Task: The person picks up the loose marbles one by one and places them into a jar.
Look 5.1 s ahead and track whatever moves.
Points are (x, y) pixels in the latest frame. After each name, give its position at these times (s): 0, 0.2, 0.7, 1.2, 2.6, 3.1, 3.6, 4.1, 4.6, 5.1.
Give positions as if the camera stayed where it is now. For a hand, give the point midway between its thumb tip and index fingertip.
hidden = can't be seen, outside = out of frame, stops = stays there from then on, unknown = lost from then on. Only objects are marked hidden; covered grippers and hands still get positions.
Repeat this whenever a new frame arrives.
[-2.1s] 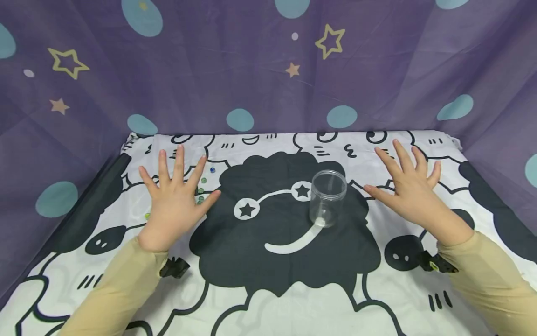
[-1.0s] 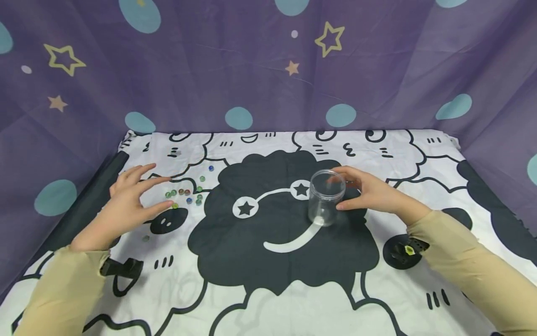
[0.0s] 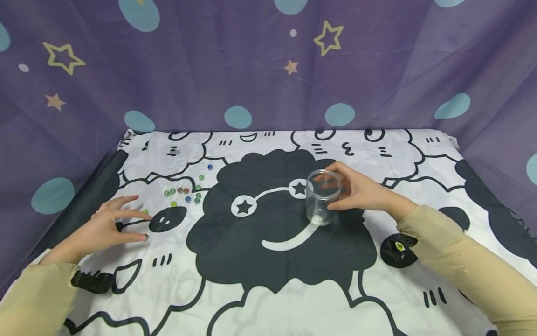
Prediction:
dark gray-green glass marble: (145, 236) (145, 236) (145, 236) (145, 238) (142, 233) (145, 225) (156, 220) (173, 211) (199, 201) (229, 192)
left hand: (142, 231) (144, 234) (143, 241) (144, 242) (139, 238) (141, 229) (151, 223) (168, 215) (195, 205) (225, 196)

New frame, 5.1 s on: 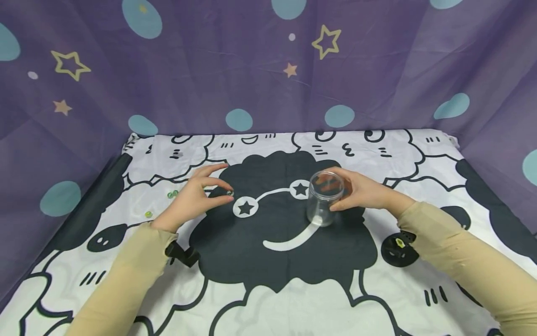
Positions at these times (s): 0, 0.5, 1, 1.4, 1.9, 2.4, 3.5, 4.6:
dark gray-green glass marble: (230, 193) (257, 185) (288, 176) (315, 176) hidden hidden hidden hidden
left hand: (227, 197) (253, 188) (284, 179) (309, 180) (318, 184) (313, 183) (290, 199) (255, 203)

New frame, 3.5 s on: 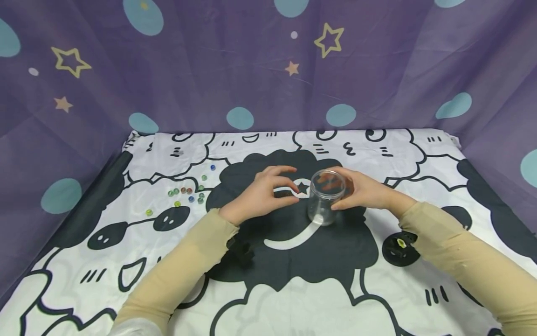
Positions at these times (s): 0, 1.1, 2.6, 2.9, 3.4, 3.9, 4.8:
left hand: (292, 198) (256, 202) (163, 204) (159, 207) (155, 209) (153, 211) (149, 217)

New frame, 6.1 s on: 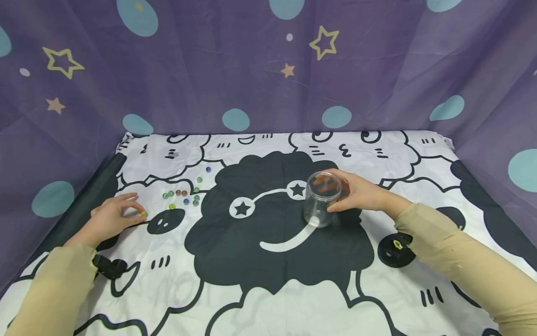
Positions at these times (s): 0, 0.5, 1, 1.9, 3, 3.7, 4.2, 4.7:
yellow glass marble: (143, 214) (143, 211) (149, 205) (173, 204) (207, 195) (227, 192) (244, 189) (269, 185)
left hand: (140, 220) (140, 217) (144, 210) (167, 210) (201, 199) (221, 196) (238, 195) (263, 191)

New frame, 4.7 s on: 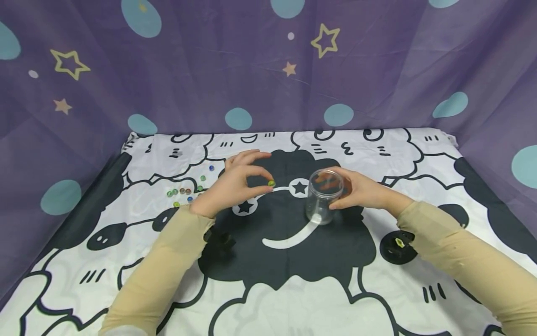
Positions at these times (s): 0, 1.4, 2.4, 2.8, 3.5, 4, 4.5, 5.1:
yellow glass marble: (271, 183) (316, 176) (310, 216) stops
left hand: (265, 188) (311, 182) (316, 184) (313, 183) (302, 184) (292, 190) (283, 196) (267, 203)

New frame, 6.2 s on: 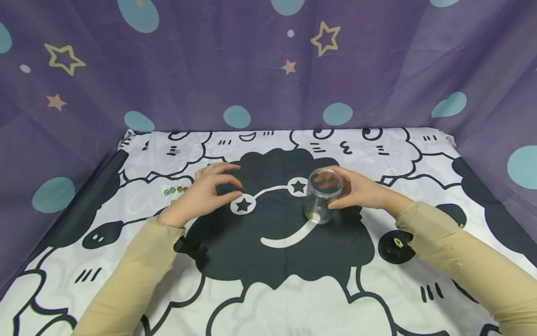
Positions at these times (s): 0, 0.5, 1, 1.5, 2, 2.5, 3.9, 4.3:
left hand: (235, 193) (208, 185) (181, 191) (169, 199) (167, 202) (168, 204) stops

